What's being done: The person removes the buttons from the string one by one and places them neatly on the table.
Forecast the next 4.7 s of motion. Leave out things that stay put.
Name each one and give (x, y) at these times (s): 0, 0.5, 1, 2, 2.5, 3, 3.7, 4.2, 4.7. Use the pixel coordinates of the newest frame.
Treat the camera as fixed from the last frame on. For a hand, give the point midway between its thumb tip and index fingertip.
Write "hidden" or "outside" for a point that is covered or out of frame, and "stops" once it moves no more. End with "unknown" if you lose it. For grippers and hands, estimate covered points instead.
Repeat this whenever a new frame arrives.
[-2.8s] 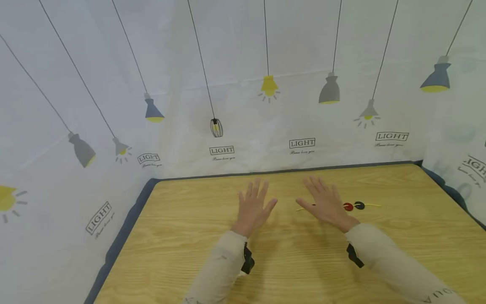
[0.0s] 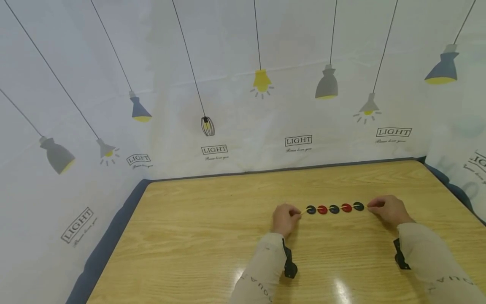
yellow string with buttons: (334, 209) (334, 210) (327, 213) (289, 222) (282, 223) stops
black button: (311, 210) (310, 213) (303, 214) (264, 222) (258, 225) stops
red button: (323, 209) (322, 211) (314, 214) (277, 221) (270, 223) stops
left hand: (298, 211) (295, 211) (286, 212) (250, 219) (245, 223) (240, 222) (242, 222) (246, 216) (253, 216)
right hand: (363, 205) (363, 206) (360, 208) (322, 214) (314, 218) (312, 217) (312, 217) (313, 213) (288, 210)

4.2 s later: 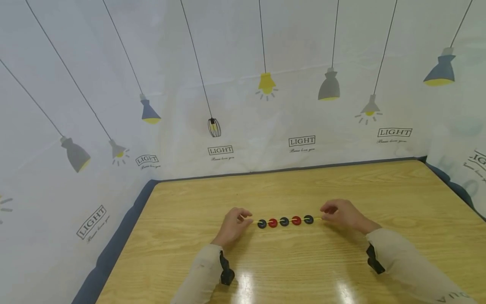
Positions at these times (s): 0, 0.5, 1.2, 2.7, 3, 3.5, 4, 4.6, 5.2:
yellow string with buttons: (285, 221) (285, 221) (308, 219) (301, 219) (302, 219) stops
right hand: (318, 211) (293, 207) (268, 215) stops

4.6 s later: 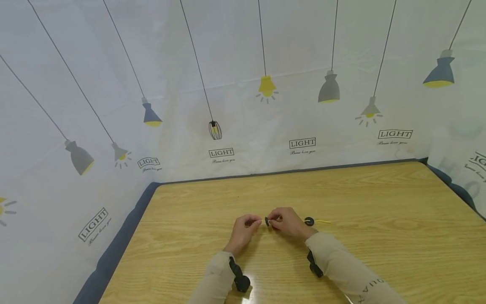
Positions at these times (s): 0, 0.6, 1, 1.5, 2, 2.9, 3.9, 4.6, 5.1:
yellow string with buttons: (307, 221) (307, 221) (306, 221) (307, 221) (307, 222) (306, 221) (286, 226) stops
black button: (267, 222) (267, 223) (267, 223) (267, 223) (268, 223) (269, 219) (269, 219) (254, 218) (247, 218)
left hand: (261, 217) (262, 217) (261, 216) (260, 218) (262, 219) (268, 216) (268, 215) (257, 214) (249, 214)

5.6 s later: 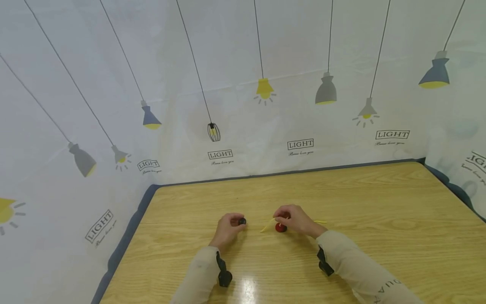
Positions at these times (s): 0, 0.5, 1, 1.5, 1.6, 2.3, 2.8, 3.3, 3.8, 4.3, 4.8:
left hand: (245, 217) (245, 219) (245, 218) (257, 213) (263, 214) (268, 217) (263, 220) (270, 219) (272, 220) (270, 220) (275, 217)

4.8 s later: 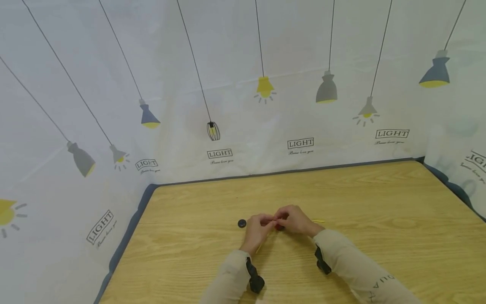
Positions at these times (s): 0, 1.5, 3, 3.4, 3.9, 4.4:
left hand: (275, 217) (272, 216) (267, 218) stops

